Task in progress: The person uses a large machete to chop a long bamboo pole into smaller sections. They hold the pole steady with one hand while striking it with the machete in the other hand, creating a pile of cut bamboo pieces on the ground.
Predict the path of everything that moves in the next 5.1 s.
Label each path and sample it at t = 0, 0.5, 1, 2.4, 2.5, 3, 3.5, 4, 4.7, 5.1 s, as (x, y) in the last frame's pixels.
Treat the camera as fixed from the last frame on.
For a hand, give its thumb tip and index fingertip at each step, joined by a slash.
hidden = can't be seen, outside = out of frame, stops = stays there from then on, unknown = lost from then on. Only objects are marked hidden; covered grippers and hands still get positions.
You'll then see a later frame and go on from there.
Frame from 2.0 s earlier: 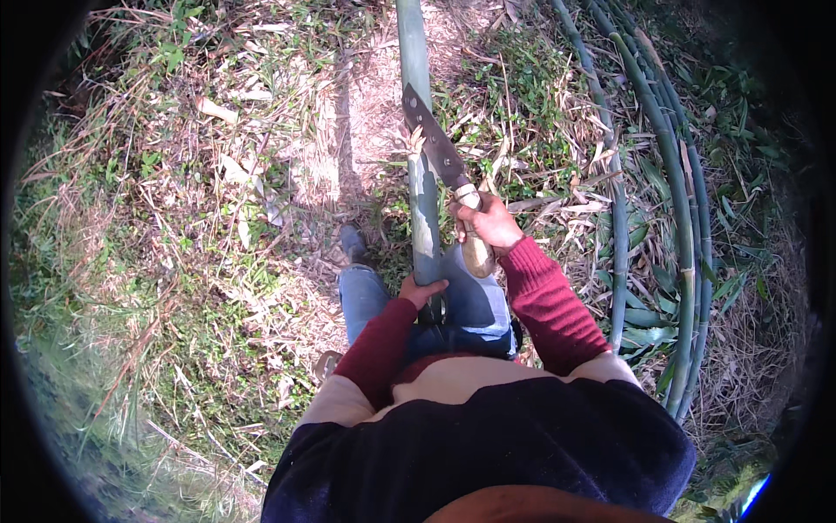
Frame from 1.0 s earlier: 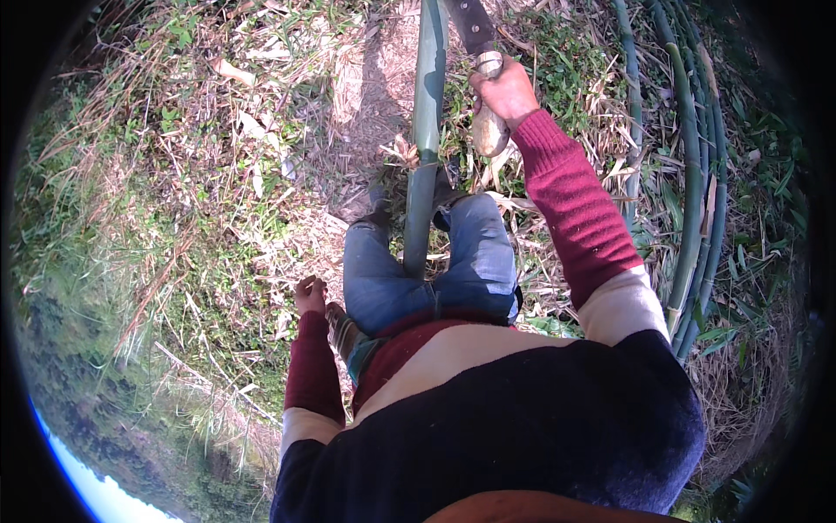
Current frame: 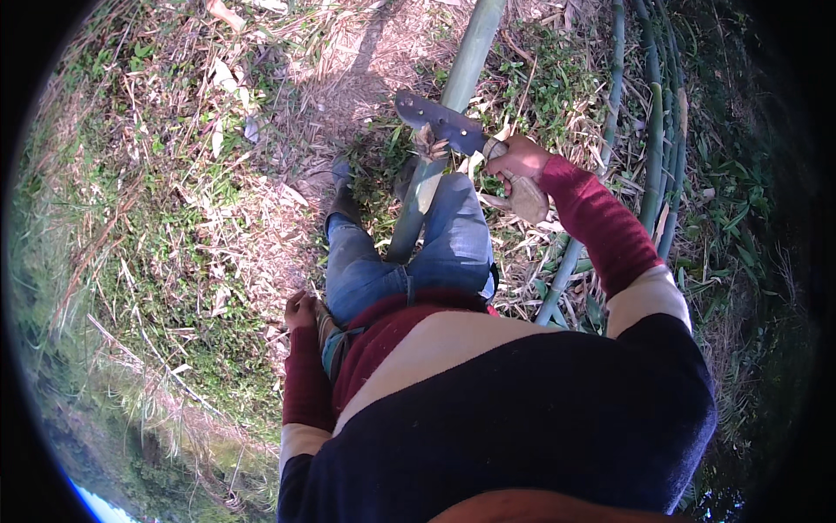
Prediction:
machete with wooden handle: (465, 136) (522, 57) (475, 157) (515, 305) (516, 316) (539, 295) (378, 234) (406, 159) (465, 88) (467, 87)
left hand: (307, 293)/(304, 289) (310, 285)/(306, 280) (309, 291)/(307, 287) (291, 135)/(290, 133) (305, 121)/(305, 114) outside (195, 141)/(193, 135) (224, 64)/(225, 64) outside outside
right hand: (490, 164)/(495, 163) (498, 110)/(502, 112) (509, 162)/(511, 161) (500, 315)/(502, 317) (501, 325)/(500, 327) (497, 292)/(498, 297) (341, 258)/(345, 255) (367, 157)/(385, 171) (423, 82)/(430, 111) (425, 76)/(425, 108)

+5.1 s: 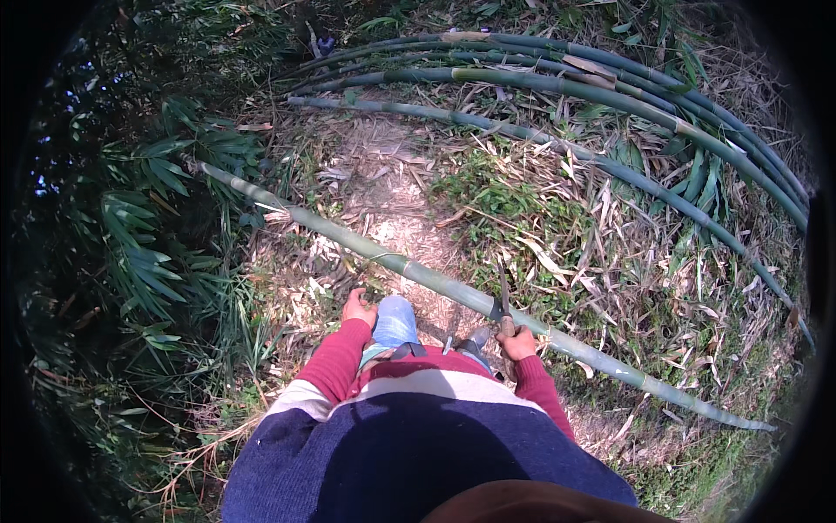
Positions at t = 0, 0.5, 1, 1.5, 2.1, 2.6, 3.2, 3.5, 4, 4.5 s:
machete with wooden handle: (506, 303) (491, 302) (487, 306) (528, 323) (453, 267) (482, 305) (538, 336) (515, 323) (538, 332) (458, 274)
long green bamboo pole: (470, 298) (468, 295) (470, 290) (491, 283) (491, 290) (453, 276) (464, 292) (459, 295) (468, 295) (487, 302)
left hand: (375, 304)/(364, 288) (376, 268)/(386, 240) (360, 249)/(369, 242) (357, 235)/(363, 234) (362, 242)/(368, 243) (366, 245)/(374, 244) (372, 253)/(380, 252) stops
right hand: (496, 335)/(516, 332) (470, 333)/(491, 335) (446, 327)/(456, 334) (497, 339)/(503, 343) (463, 315)/(472, 315) (470, 329)/(475, 333) (505, 350)/(515, 362) (489, 352)/(503, 350) (504, 349)/(514, 354) (473, 318)/(480, 321)

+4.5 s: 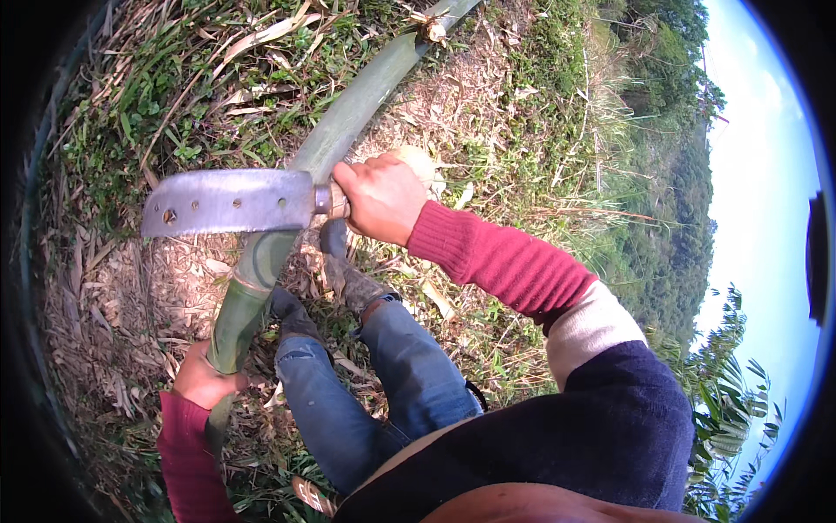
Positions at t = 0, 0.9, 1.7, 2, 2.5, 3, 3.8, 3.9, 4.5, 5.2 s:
machete with wooden handle: (272, 200) (356, 147) (454, 218) (474, 233) (465, 172) (461, 195) (388, 106) (326, 155) (325, 156) (358, 114)
long green bamboo pole: (327, 146) (325, 113) (307, 151) (417, 47) (417, 47) (417, 47) (295, 134) (297, 127) (281, 118) (291, 163)
left hand: (246, 383)/(237, 361) (235, 388)/(226, 366) (242, 430)/(198, 396) (304, 17)/(275, 40) outside unknown
right hand: (368, 179)/(377, 166) (424, 165)/(424, 153) (490, 325)/(491, 324) (486, 263)/(492, 270) (478, 202)/(482, 210) (467, 215)/(467, 228) (413, 168)/(424, 149) (374, 197)/(385, 165) (379, 140)/(382, 129) (418, 124)/(424, 111)

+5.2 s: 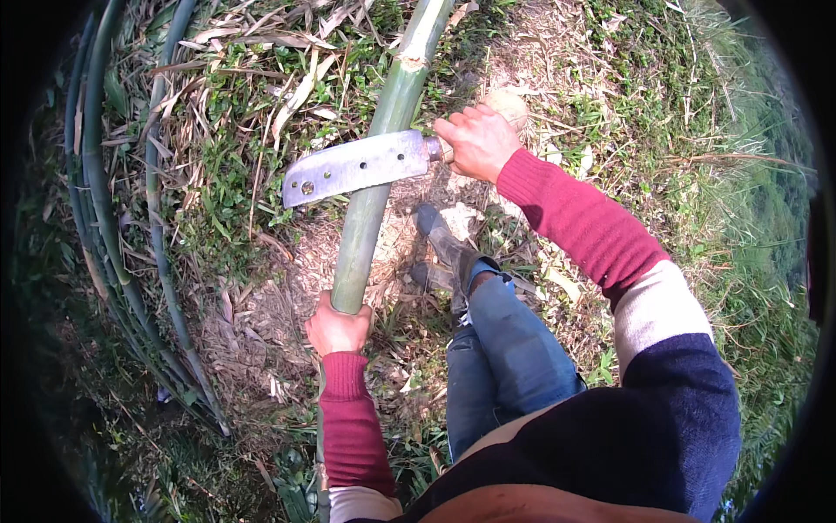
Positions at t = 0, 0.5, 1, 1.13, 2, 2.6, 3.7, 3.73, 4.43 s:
machete with wooden handle: (389, 157) (426, 78) (472, 16) (420, 110) (366, 150) (395, 94) (352, 141) (343, 159) (565, 290)
long green bamboo pole: (368, 203) (384, 170) (395, 169) (390, 177) (356, 186) (350, 168) (344, 183) (341, 202) (408, 107)
left hand: (362, 306)/(337, 296) (363, 307)/(338, 299) (372, 304)/(345, 295) (370, 308)/(345, 300) (351, 306)/(327, 290) (346, 314)/(333, 299) (346, 313)/(336, 302) (345, 313)/(335, 302) (371, 294)/(339, 285)
right hand: (457, 140)/(458, 123) (483, 107)/(485, 95) (510, 61)/(515, 55) (495, 110)/(486, 97) (431, 145)/(433, 129) (448, 123)/(454, 111) (406, 140)/(412, 126) (403, 146)/(409, 130) (586, 312)/(592, 308)

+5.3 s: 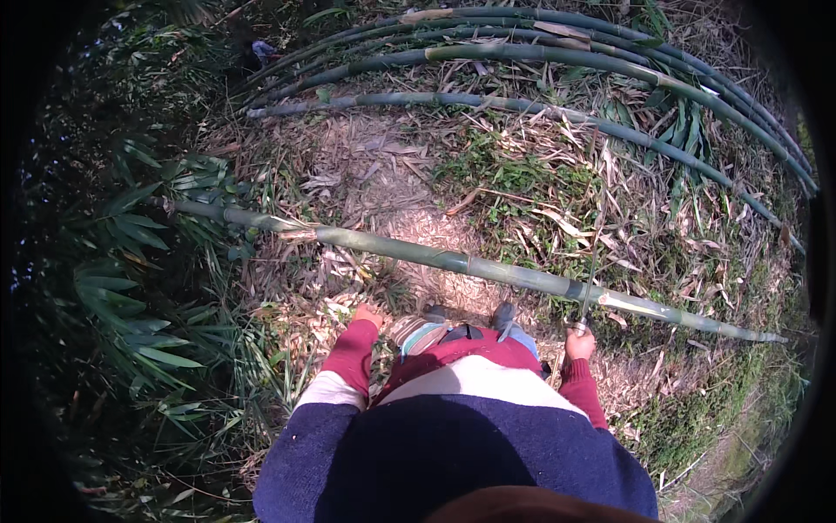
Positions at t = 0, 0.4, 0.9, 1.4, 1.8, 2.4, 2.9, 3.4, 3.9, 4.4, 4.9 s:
machete with wooden handle: (585, 303) (554, 274) (551, 264) (549, 275) (526, 268) (548, 224) (588, 111) (586, 82) (520, 85) (451, 220) (552, 273)
left hand: (373, 318)/(364, 312) (434, 301)/(424, 294) (427, 312)/(417, 310) (405, 316)/(398, 313) (397, 314)/(391, 311) (392, 326)/(386, 322) (386, 321)/(381, 319) (385, 324)/(379, 322) (391, 324)/(385, 320) (395, 328)/(390, 324) (394, 317)/(388, 313)
right hand: (562, 329)/(570, 327) (567, 306)/(576, 297) (566, 281)/(571, 283) (555, 290)/(556, 284) (538, 284)/(554, 288) (545, 255)/(558, 258) (572, 152)/(581, 158) (569, 116)/(570, 123) (518, 171)/(516, 162) (482, 249)/(487, 232) (553, 282)/(564, 283)

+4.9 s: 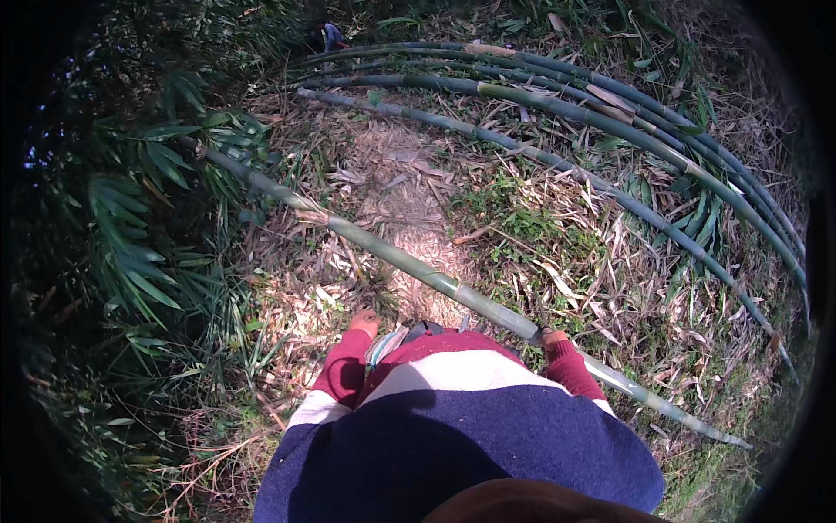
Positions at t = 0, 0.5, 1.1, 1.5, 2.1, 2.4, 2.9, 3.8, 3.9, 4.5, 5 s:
machete with wooden handle: (537, 327) (513, 309) (515, 309) (521, 310) (529, 310) (518, 307) (517, 309) (451, 312) (443, 312) (471, 310) (450, 283)
long green bamboo pole: (460, 292) (460, 292) (460, 292) (460, 292) (460, 292) (460, 292) (460, 292) (460, 292) (460, 292) (437, 273) (427, 269)
left hand: (379, 320)/(375, 315) (275, 245)/(223, 258) (379, 340)/(371, 330) (381, 318)/(374, 312) (229, 277)/(69, 210) (384, 430)/outside (218, 209)/(191, 179) (338, 301)/(328, 302) (335, 287)/(329, 291) (348, 229)/(346, 251) (336, 248)/(339, 253)
right hand: (535, 336)/(545, 340) (519, 325)/(529, 329) (515, 333)/(529, 332) (524, 324)/(534, 333) (523, 328)/(537, 331) (524, 332)/(536, 332) (520, 336)/(536, 332) (471, 332)/(487, 325) (463, 325)/(481, 321) (475, 330)/(491, 332) (465, 298)/(476, 300)

